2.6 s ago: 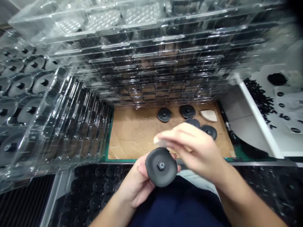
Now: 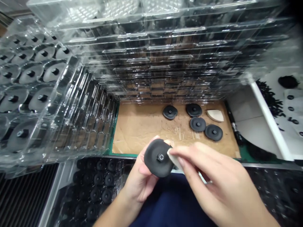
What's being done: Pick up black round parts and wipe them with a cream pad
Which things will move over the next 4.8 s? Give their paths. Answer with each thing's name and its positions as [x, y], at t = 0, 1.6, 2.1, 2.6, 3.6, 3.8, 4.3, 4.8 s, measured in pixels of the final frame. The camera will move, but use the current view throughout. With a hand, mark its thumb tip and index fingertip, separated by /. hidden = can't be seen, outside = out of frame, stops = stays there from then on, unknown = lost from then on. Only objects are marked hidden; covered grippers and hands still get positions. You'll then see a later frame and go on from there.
black round part: [160, 158] [156, 165] [148, 160] [150, 162] [152, 158] [154, 163] [144, 164] [158, 164]
cream wedge-shaped pad: [175, 159] [145, 150] [178, 140] [143, 148] [148, 183] [167, 174] [171, 145] [169, 146]
left hand: [151, 166]/[158, 140] [159, 174]/[154, 139] [151, 176]/[142, 141] [152, 171]/[148, 142] [158, 177]/[154, 145] [159, 175]/[153, 143] [132, 167]/[147, 144] [162, 181]/[129, 146]
right hand: [180, 161]/[167, 158] [166, 154]/[149, 155] [178, 141]/[173, 135] [157, 152]/[142, 152] [155, 180]/[141, 176] [174, 172]/[160, 171] [173, 144]/[170, 138] [174, 156]/[168, 153]

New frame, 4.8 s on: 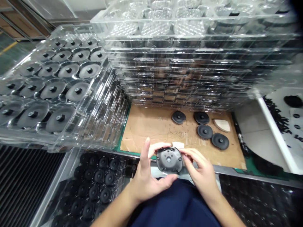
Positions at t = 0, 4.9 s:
black round part: [169, 160] [191, 19]

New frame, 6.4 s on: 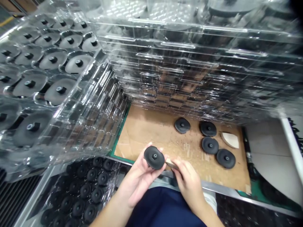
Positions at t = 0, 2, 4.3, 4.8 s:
black round part: [154, 157] outside [188, 202] [180, 186]
cream wedge-shaped pad: [170, 163] hidden [209, 177] [172, 171]
left hand: [148, 159]/[152, 146] [186, 216]/[188, 185] [180, 207]/[190, 173] unknown
right hand: [177, 167]/[171, 159] outside [219, 199]/[205, 187] [207, 214]/[176, 205]

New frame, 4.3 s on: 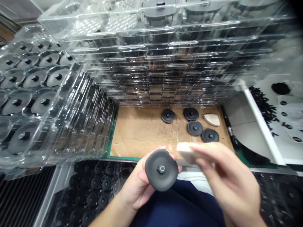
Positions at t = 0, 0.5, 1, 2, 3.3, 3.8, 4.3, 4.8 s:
black round part: [161, 170] [156, 160] [152, 152] [146, 163] [153, 168] [153, 159] [149, 161] [146, 158]
cream wedge-shaped pad: [187, 152] [155, 156] [129, 167] [142, 151] [162, 150] [154, 148] [137, 134] [179, 161]
right hand: [186, 162]/[175, 155] [163, 166]/[145, 169] [157, 158]/[140, 162] [156, 160]/[143, 152] [166, 149]/[154, 151] [162, 147]/[145, 149] [153, 150]/[139, 140] [178, 159]/[172, 151]

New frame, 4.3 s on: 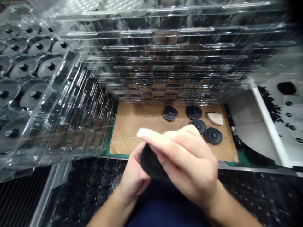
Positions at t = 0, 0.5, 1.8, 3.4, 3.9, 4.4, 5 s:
cream wedge-shaped pad: [143, 134] [186, 163] [133, 160] hidden [172, 163] [149, 177] [150, 153]
left hand: [154, 166]/[156, 137] [153, 169]/[149, 140] unknown
right hand: [161, 152]/[146, 141] [184, 161]/[178, 152] [156, 163]/[137, 163] [164, 176]/[147, 180] [175, 159]/[169, 158] [162, 181]/[146, 172] [173, 155]/[156, 153]

